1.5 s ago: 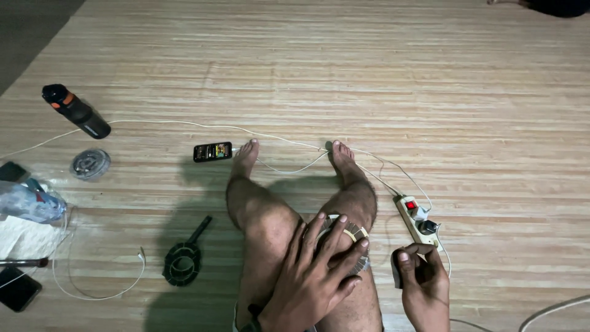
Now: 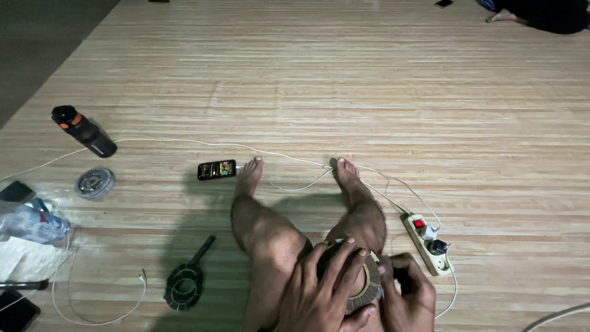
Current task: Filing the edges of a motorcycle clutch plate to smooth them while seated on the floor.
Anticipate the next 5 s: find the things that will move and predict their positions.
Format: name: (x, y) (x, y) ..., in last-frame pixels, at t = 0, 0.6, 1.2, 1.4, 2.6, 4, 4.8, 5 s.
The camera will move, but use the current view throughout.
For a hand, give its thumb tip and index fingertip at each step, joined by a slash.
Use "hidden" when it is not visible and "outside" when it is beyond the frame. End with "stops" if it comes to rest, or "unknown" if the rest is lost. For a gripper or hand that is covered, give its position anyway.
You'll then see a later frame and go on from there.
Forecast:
metal clutch plate ring: (350, 278) (349, 277) (325, 249) (325, 242) (337, 253) (339, 256) (342, 273) (343, 276)
brown sandpaper piece: (391, 267) (384, 250) (404, 250) (405, 248) (360, 234) (378, 231) (360, 257) (356, 255)
left hand: (374, 305)/(364, 253) (373, 305)/(361, 252) (302, 262)/(335, 235) (296, 243)/(338, 215) (317, 239)/(352, 230) (316, 252)/(352, 245) (323, 263)/(339, 275) (324, 260)/(354, 269)
right hand: (379, 269)/(381, 269) (379, 254)/(380, 257) (400, 255)/(402, 250) (408, 253)/(404, 250) (339, 235)/(354, 231) (354, 237)/(378, 227) (342, 265)/(348, 252) (340, 264)/(347, 250)

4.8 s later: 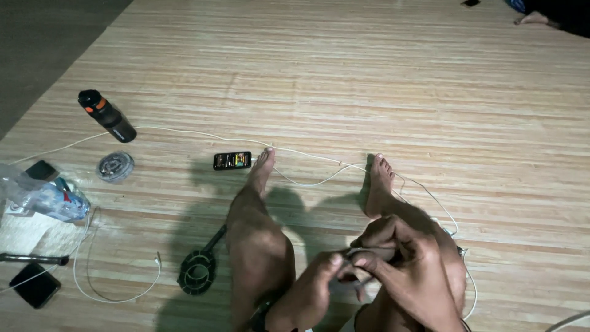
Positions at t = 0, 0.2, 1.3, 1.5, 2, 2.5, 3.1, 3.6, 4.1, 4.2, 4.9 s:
metal clutch plate ring: (353, 268) (354, 272) (350, 267) (351, 266) (352, 269) (351, 268) (349, 263) (355, 264) (343, 254) (340, 252) (320, 244)
brown sandpaper piece: (373, 254) (370, 252) (382, 255) (385, 254) (388, 257) (388, 256) (387, 251) (378, 251) (382, 245) (379, 244) (366, 243)
left hand: (333, 257)/(349, 271) (335, 254)/(365, 266) (323, 259)/(359, 264) (323, 263)/(366, 270) (323, 263)/(360, 265) (321, 262)/(370, 251) (320, 253)/(358, 255) (331, 255)/(366, 259) (307, 242)/(342, 233) (302, 238)/(339, 222) (280, 231)/(321, 206)
right hand: (355, 260)/(362, 247) (352, 259)/(361, 245) (361, 263)/(362, 252) (361, 262)/(367, 256) (365, 262)/(361, 254) (365, 262)/(359, 253) (363, 255)/(354, 247) (355, 258)/(363, 252) (361, 246)/(360, 224) (359, 244)/(361, 227) (350, 243)/(344, 245)

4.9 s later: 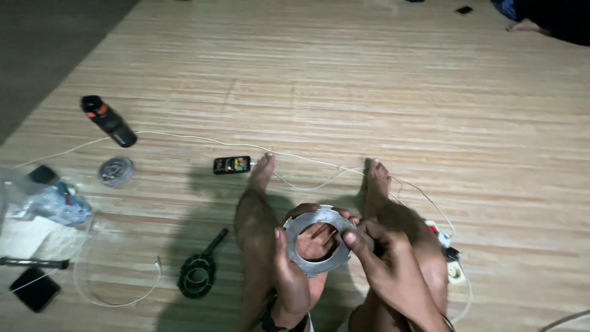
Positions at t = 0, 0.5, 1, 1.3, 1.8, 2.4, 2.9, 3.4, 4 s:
metal clutch plate ring: (318, 241) (335, 245) (351, 254) (346, 266) (323, 272) (320, 273) (302, 276) (329, 285) (358, 294)
brown sandpaper piece: (362, 240) (376, 233) (389, 249) (382, 255) (352, 300) (370, 282) (386, 275) (398, 270) hidden
left hand: (279, 228)/(319, 203) (298, 256)/(323, 244) (332, 257)/(340, 248) (336, 271)/(330, 273) (288, 256)/(325, 226) (289, 263)/(312, 228) (271, 272)/(302, 234) unknown
right hand: (347, 240)/(341, 242) (359, 229)/(367, 243) (369, 255)/(376, 254) (366, 265)/(371, 263) (369, 165)/(386, 162) (381, 287)/(385, 276) (320, 182)/(329, 167) (332, 136)/(335, 126) (361, 152)/(367, 151)

